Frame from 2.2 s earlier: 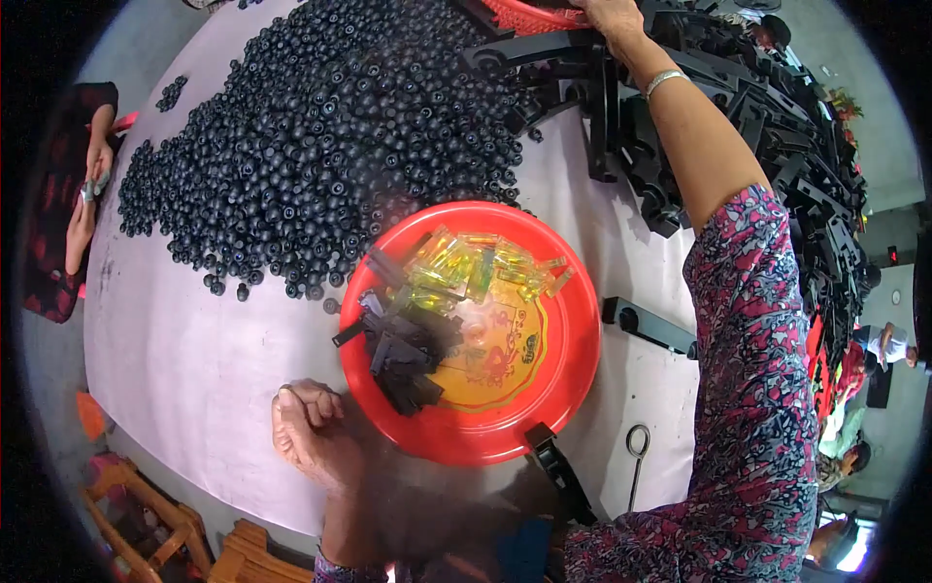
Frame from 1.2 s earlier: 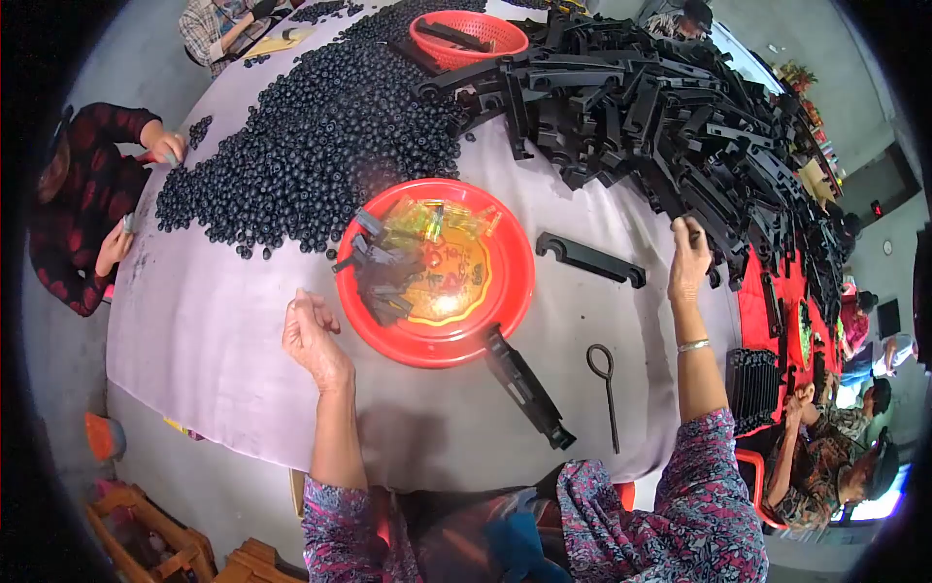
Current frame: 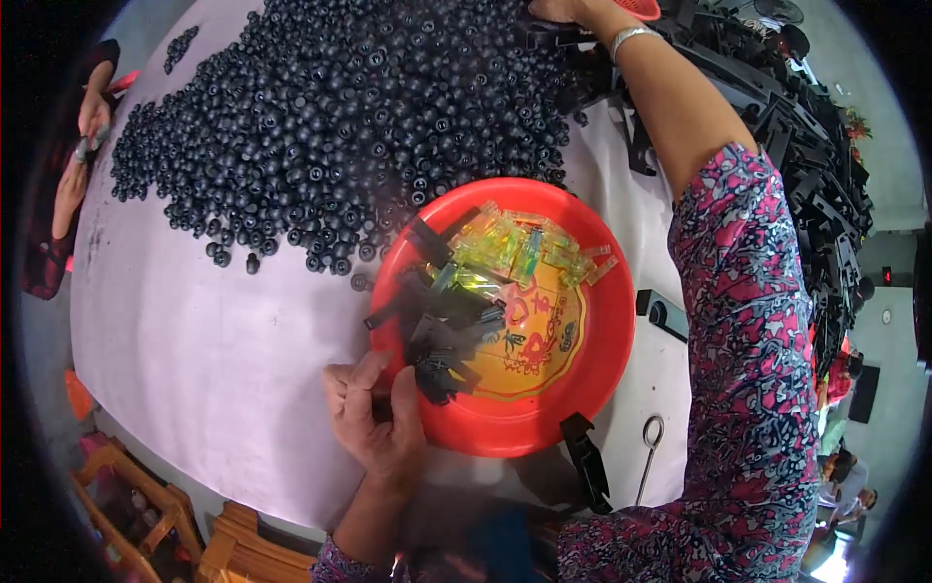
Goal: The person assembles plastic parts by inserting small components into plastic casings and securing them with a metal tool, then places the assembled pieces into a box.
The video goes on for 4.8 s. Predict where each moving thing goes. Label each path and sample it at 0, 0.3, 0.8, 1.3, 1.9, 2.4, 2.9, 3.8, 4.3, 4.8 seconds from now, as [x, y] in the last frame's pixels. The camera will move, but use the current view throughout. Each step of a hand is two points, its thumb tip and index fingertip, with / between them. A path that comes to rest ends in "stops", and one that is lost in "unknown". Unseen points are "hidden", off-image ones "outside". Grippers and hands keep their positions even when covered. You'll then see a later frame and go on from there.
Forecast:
long black plastic casing: [546, 25] [565, 23] [612, 22] [801, 212] [726, 346] [725, 343] [724, 339] [721, 337] [727, 363] [727, 363]
left hand: [411, 368]/[395, 350] [407, 369]/[394, 353] [414, 347]/[406, 335] [372, 301]/[371, 295] [371, 386]/[375, 384] [419, 401]/[420, 399] [425, 407]/[425, 407] [467, 437]/[466, 431] [473, 442]/[473, 439] [474, 450]/[470, 443]
right hand: [558, 23]/[567, 25] [545, 14]/[551, 15] [648, 59]/[655, 55] [767, 256]/[755, 253] [701, 369]/[714, 361] [693, 365]/[701, 358] [695, 361]/[702, 358] [704, 365]/[720, 358] [592, 456]/[626, 421] [602, 479]/[613, 457]

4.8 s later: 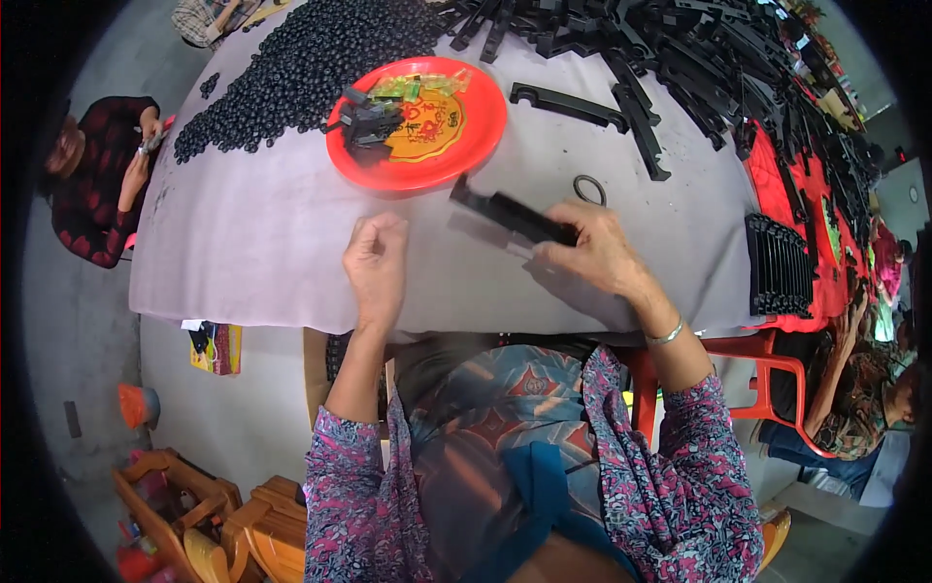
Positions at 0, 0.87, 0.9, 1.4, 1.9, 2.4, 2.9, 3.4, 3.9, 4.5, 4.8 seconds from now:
long black plastic casing: [521, 219] [516, 254] [517, 255] [526, 252] [531, 246] [529, 252] [525, 268] [543, 238] [554, 252] [526, 268] [524, 262]
metal rod tool with loop handle: [596, 203] [607, 228] [607, 229] [655, 232] stops
left hand: [404, 227]/[401, 223] [459, 275]/[458, 247] [459, 276]/[459, 248] [476, 272]/[474, 242] [478, 261]/[473, 232] [468, 261]/[472, 235] [475, 278]/[489, 244] [556, 310]/[516, 226] [555, 309]/[541, 236] [464, 247]/[467, 222] [396, 117]/[395, 100]
right hand: [545, 250]/[548, 224] [606, 233]/[620, 239] [607, 233]/[620, 239] [657, 237]/[661, 240] [579, 260]/[582, 231] [578, 268]/[580, 241] [562, 294]/[568, 254] [536, 251]/[554, 236] [551, 264]/[572, 218] [546, 285]/[552, 260] [544, 282]/[548, 252]

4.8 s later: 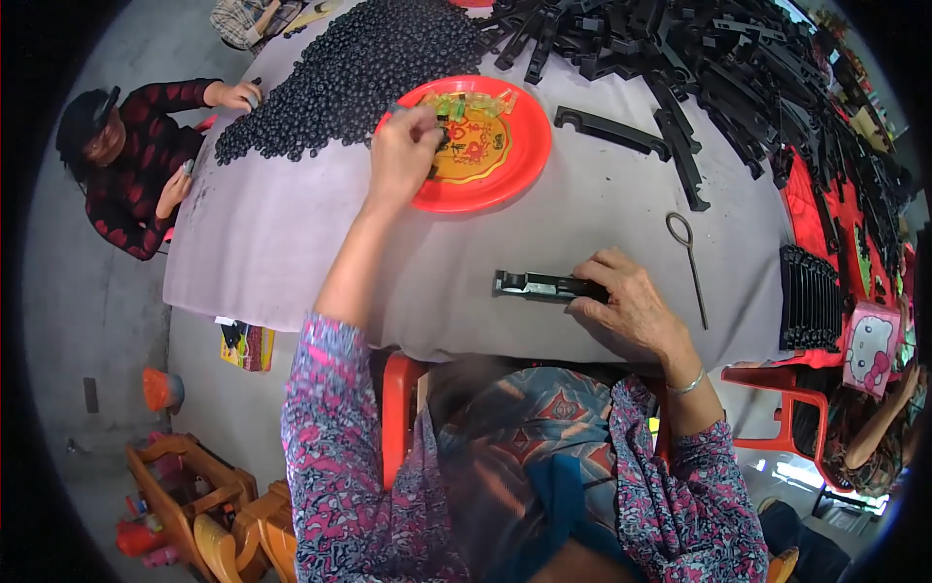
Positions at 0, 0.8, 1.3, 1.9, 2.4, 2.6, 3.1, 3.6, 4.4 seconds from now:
long black plastic casing: [561, 289] [564, 317] [585, 307] [572, 310] stops
small yellow-green translucent insert: hidden [450, 105] [590, 280] [577, 303] stops
left hand: [439, 136]/[438, 119] [464, 117]/[456, 115] [581, 286]/[585, 268] [553, 324]/[560, 290] [554, 322]/[559, 296] [554, 322]/[559, 296] [564, 305]/[569, 292] [565, 305]/[570, 296] [559, 299]/[567, 276]
right hand: [579, 309]/[585, 279] [589, 333]/[590, 299] [597, 285]/[596, 266] [599, 310]/[599, 297] [587, 312]/[591, 308] [586, 309]/[591, 305] [581, 304]/[584, 301] [590, 302]/[600, 299] [597, 322]/[600, 300]

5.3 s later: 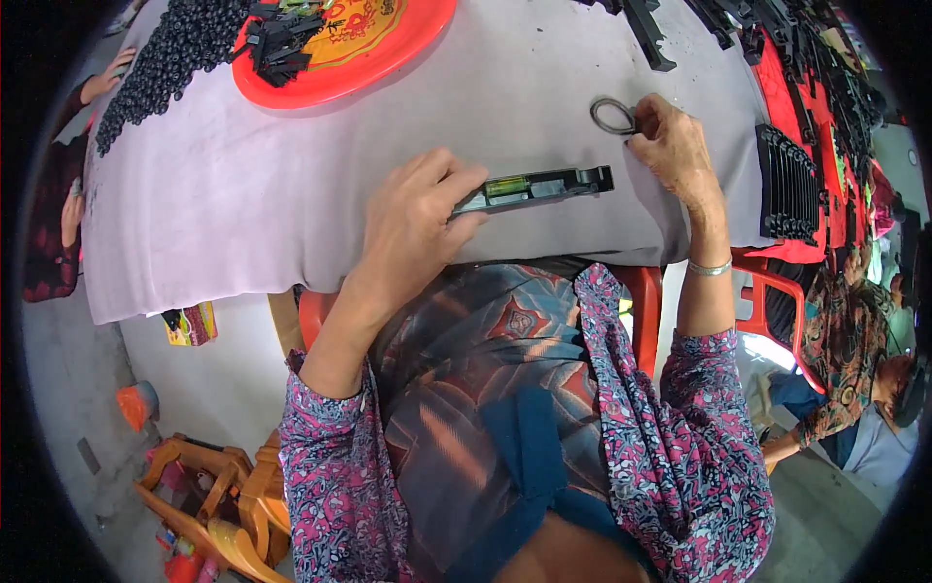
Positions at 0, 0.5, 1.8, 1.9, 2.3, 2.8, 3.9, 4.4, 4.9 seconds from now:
metal rod tool with loop handle: [651, 127] [691, 119] [601, 145] [612, 141] [611, 156] [668, 111] [633, 128] [624, 122] [637, 121]
small flat black plastic strip: hidden hidden hidden hidden hidden hidden hidden [286, 68] [470, 138]
left hand: [472, 215]/[479, 183] [477, 214]/[483, 182] [485, 214]/[485, 177] [485, 215]/[485, 176] [484, 217]/[488, 181] [476, 212]/[478, 175] [295, 82]/[292, 58] [292, 80]/[295, 69] [448, 143]/[462, 128]
right hand: [643, 134]/[645, 120] [714, 104]/[693, 95] [626, 70]/[613, 153] [636, 68]/[625, 150] [638, 85]/[624, 161] [713, 64]/[675, 107] [594, 88]/[607, 80] [590, 88]/[601, 83] [558, 117]/[560, 99]

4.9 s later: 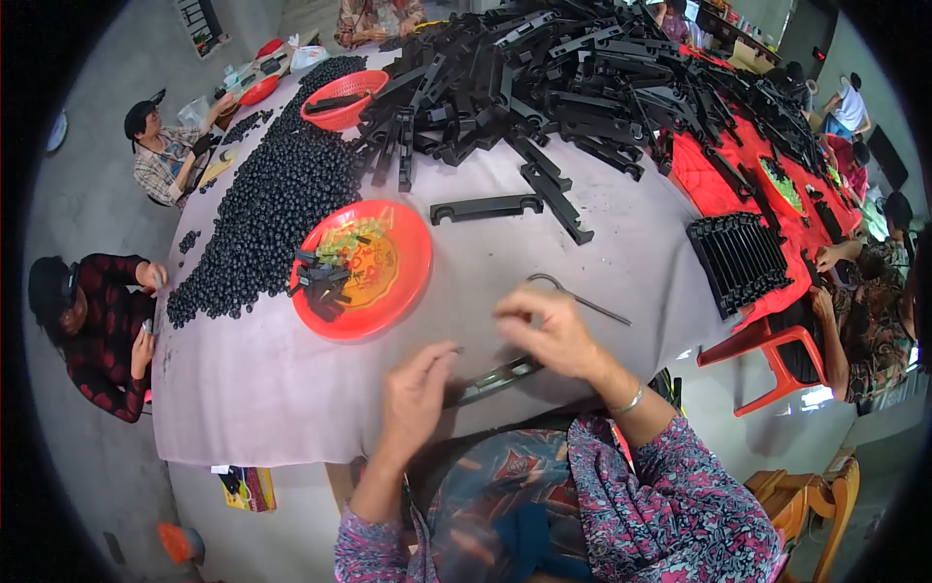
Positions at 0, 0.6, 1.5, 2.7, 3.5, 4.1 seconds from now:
small flat black plastic strip: [457, 350] [473, 362] [476, 360] [501, 355] [499, 372] [497, 372]
left hand: [445, 356]/[452, 344] [460, 370]/[465, 357] [463, 371]/[464, 364] [463, 402]/[452, 365] [478, 400]/[471, 378] [482, 398]/[471, 377]
right hand: [505, 323]/[506, 309] [489, 359]/[489, 352] [491, 356]/[490, 349] [514, 342]/[517, 344] [515, 363]/[517, 363] [516, 361]/[519, 355]

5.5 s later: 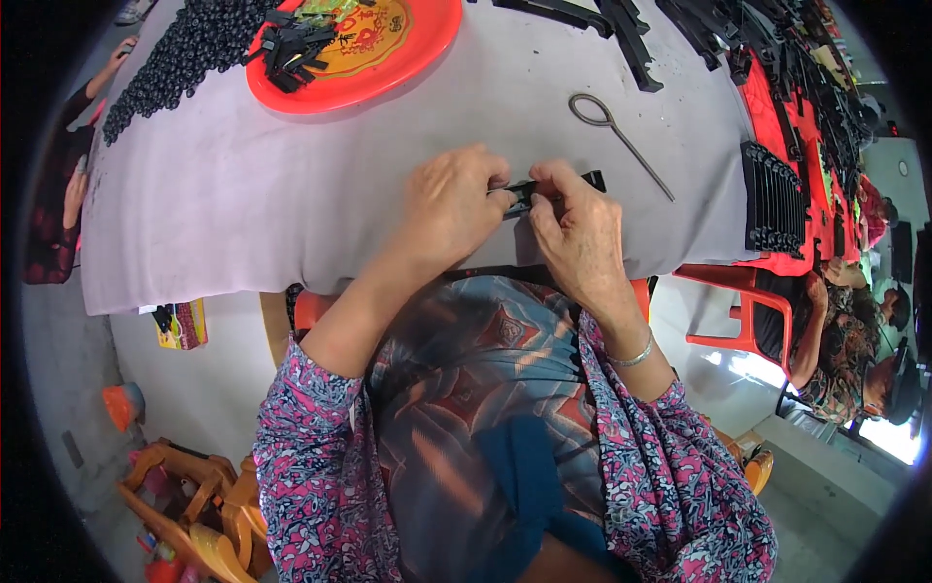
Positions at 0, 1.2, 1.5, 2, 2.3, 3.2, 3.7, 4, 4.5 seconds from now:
long black plastic casing: [521, 197] [507, 193] [504, 189] [494, 192] [501, 190] [515, 186] stops
metal rod tool with loop handle: [622, 137] [602, 125] [589, 128] [577, 134] [610, 134] [660, 142] [633, 154] [631, 150] [618, 147]
small flat black plastic strip: [523, 189] hidden hidden hidden hidden [539, 174] stops
right hand: [549, 192]/[546, 173] [576, 125]/[594, 119] [566, 115]/[589, 111] [539, 115]/[552, 111] [580, 104]/[583, 112] [691, 98]/[671, 156] [665, 104]/[643, 158] [659, 102]/[640, 156] [637, 98]/[626, 154]

